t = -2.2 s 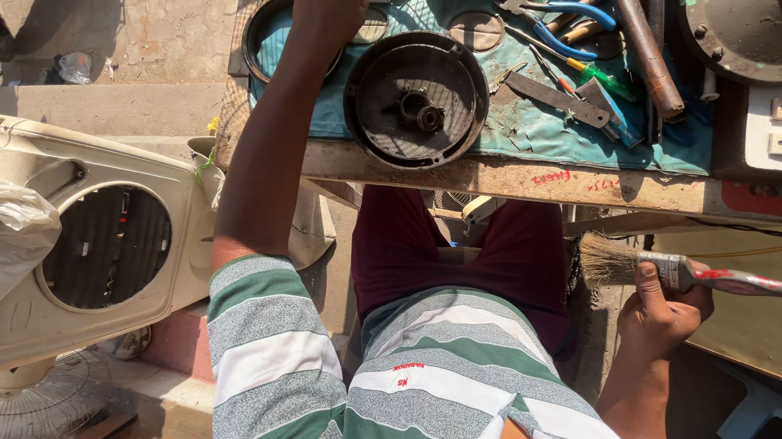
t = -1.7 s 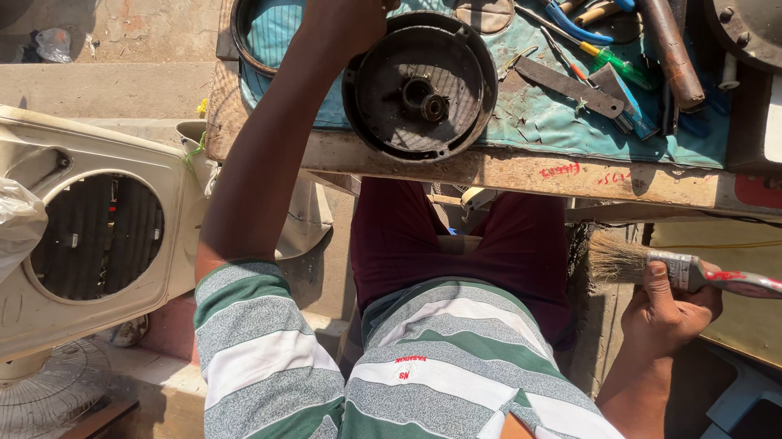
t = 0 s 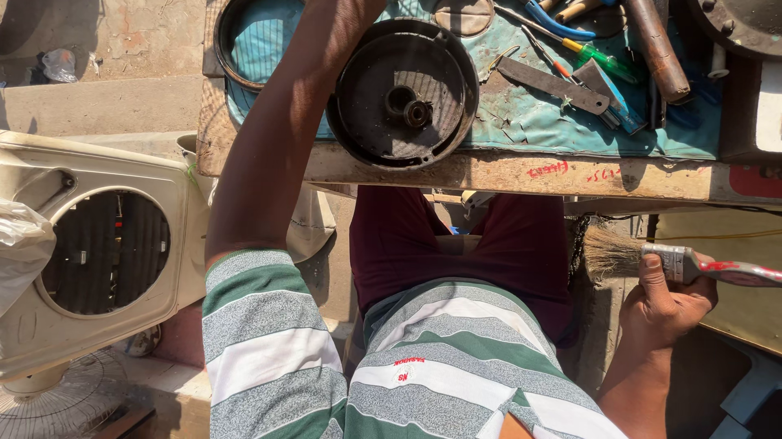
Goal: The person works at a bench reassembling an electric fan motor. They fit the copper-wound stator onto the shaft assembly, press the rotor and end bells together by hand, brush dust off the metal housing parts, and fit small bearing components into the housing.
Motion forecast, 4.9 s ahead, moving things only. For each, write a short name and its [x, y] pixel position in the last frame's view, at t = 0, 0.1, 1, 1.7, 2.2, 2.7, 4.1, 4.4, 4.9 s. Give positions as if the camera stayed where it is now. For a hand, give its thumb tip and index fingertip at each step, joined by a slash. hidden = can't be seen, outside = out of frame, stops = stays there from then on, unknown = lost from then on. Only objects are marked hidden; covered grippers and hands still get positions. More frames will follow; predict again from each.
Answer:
black round motor end bell: [403, 94] [403, 94] [403, 94] [403, 94] [403, 94] [403, 94] [376, 36] [413, 88] [420, 88]
red-handled paint brush: [668, 262] [670, 261] [655, 256] [649, 252] [651, 256] [656, 255] [662, 268] [647, 208] [621, 120]
rusty open ball bearing: [418, 115] [418, 115] [494, 19] [520, 50] stops
right hand: [651, 255]/[673, 257] [652, 254]/[675, 254] [638, 252]/[660, 255] [633, 248]/[655, 252] [635, 251]/[657, 256] [640, 249]/[661, 251] [640, 257]/[662, 261] [624, 207]/[665, 178] [539, 55]/[536, 39]

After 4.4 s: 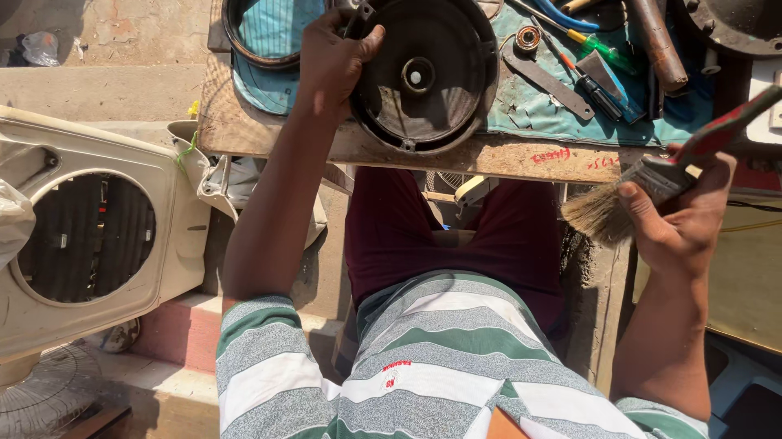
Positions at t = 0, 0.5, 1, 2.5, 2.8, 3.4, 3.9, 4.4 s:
black round motor end bell: [422, 71] [428, 67] [423, 60] [424, 62] [422, 60] [424, 58] [422, 60] [413, 52]
red-handled paint brush: [654, 180] [637, 106] [621, 35] [600, 21] stops
rusty open ball bearing: [528, 38] [528, 38] [524, 25] outside outside stops
left hand: [376, 33]/[368, 24] [393, 61]/[366, 31] [362, 54]/[352, 36] [360, 57]/[356, 50] [360, 58]/[354, 48] [363, 58]/[355, 47] [362, 59]/[354, 49] [398, 41]/[381, 10]
right hand: [629, 184]/[667, 158] [547, 41]/[545, 24] [521, 37]/[532, 28] outside outside outside outside outside

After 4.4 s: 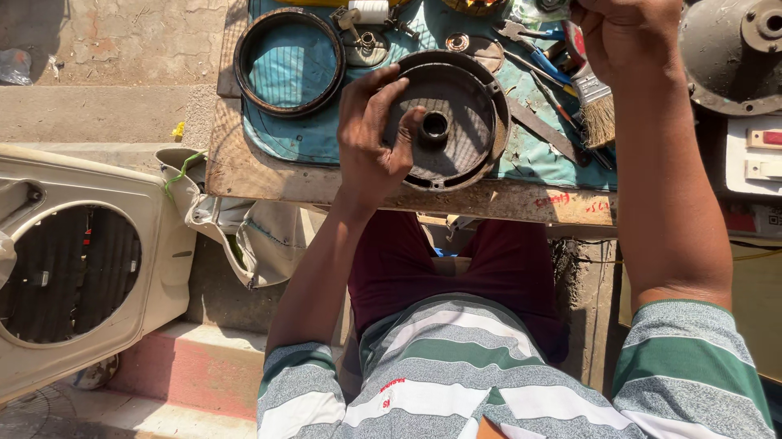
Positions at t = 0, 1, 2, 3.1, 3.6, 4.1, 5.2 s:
hammer with blue head: [643, 86] [643, 86] [643, 86] [643, 86] [643, 86] [643, 86] [608, 36]
shiny sealed ball bearing: hidden [490, 98] [478, 92] [483, 104] [545, 99] [440, 122] [436, 126]
small clear plastic wrapper: [520, 34] [492, 77] [476, 81] [479, 85] hidden hidden hidden
left hand: [420, 107]/[405, 80] [489, 70]/[491, 68] [452, 39]/[464, 54] [458, 53]/[471, 69] unknown
right hand: outside/[593, 5] [519, 68]/[509, 69] [491, 86]/[496, 96] [492, 119]/[486, 108] [591, 85]/[545, 80] [445, 140]/[437, 110] [576, 56]/[591, 26]

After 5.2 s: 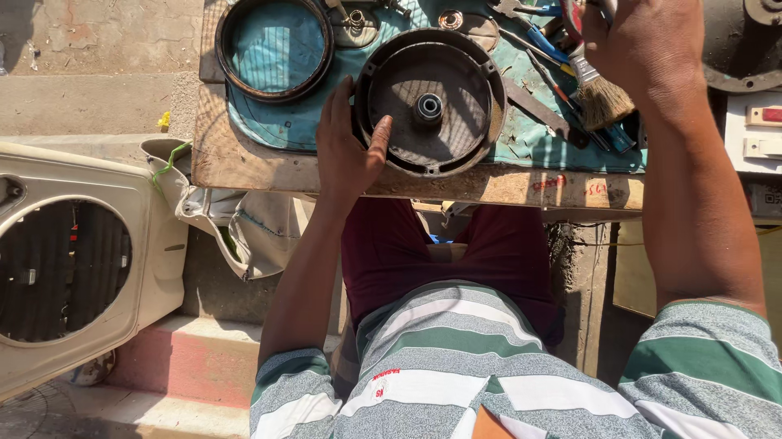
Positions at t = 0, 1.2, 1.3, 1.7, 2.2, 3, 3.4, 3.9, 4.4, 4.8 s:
hammer with blue head: [607, 10] [493, 117] [497, 109] [504, 103] [508, 94] [516, 102] [497, 117] [496, 120] stops
right hand: [574, 31]/outside [528, 167]/[529, 124] [528, 168]/[527, 124] [537, 160]/[539, 116] [534, 156]/[531, 110] [555, 160]/[557, 111] [545, 159]/[538, 115] [546, 162]/[539, 114] [541, 165]/[530, 121] [541, 166]/[527, 122]

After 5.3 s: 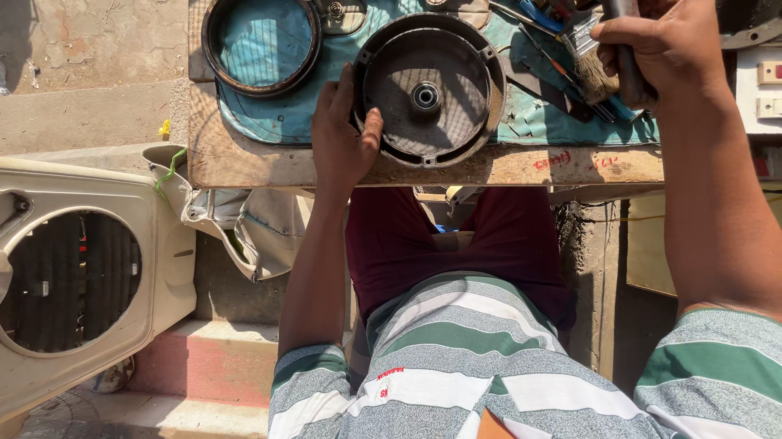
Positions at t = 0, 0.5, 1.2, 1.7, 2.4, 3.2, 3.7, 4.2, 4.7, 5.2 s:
red-handled paint brush: [585, 37] [585, 37] [427, 50] [457, 19] [436, 30] [472, 6] [634, 31] [594, 39] stops
hammer with blue head: [624, 30] [612, 13] [648, 27] stops
left hand: [373, 110]/[348, 62] [374, 107]/[347, 62] [374, 115]/[343, 64] [373, 113]/[344, 65] [372, 105]/[345, 64] [352, 94]/[345, 66] [360, 90]/[342, 64] [336, 122]/[328, 104] [398, 234]/[483, 143] [354, 190]/[321, 167]
right hand: [601, 27]/[609, 22] [608, 32]/[625, 10] [419, 71]/[426, 52] [456, 39]/[467, 21] [440, 27]/[443, 25] outside/[529, 8] [616, 25]/[637, 5] [625, 39]/[630, 4] [472, 172]/[469, 123] [578, 125]/[601, 99]

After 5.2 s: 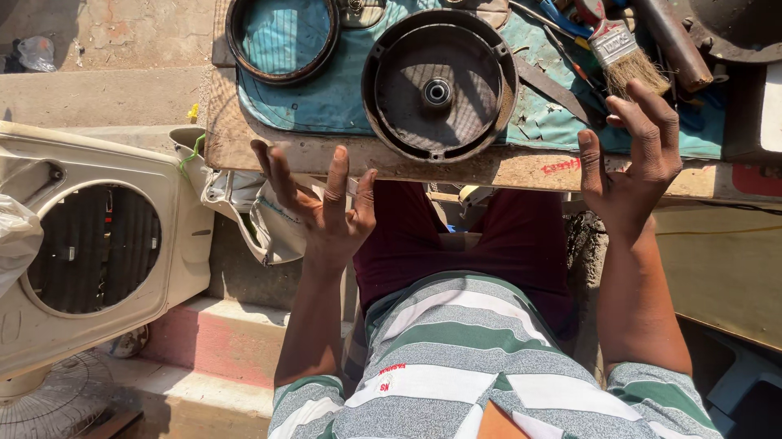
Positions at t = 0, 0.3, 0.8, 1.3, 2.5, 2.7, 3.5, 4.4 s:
black round motor end bell: [439, 85] [439, 85] [439, 85] [439, 85] [439, 85] [439, 85] [439, 85] [323, 69]
large dark metal ring: [282, 30] [282, 30] [282, 30] [282, 30] [282, 30] [282, 30] [282, 21] [142, 93]
left hand: [357, 180]/[327, 156] [354, 167]/[312, 148] [354, 142]/[337, 121] [357, 135]/[348, 119] [356, 137]/[349, 119] [356, 136]/[347, 120] [326, 66]/[314, 62] [109, 175]/[139, 168]
right hand: [586, 130]/[611, 105] [566, 123]/[588, 103] [562, 119]/[577, 108] [558, 121]/[574, 111] [554, 124]/[569, 114] [551, 124]/[566, 115] [474, 184]/[485, 134] [352, 136]/[346, 108]

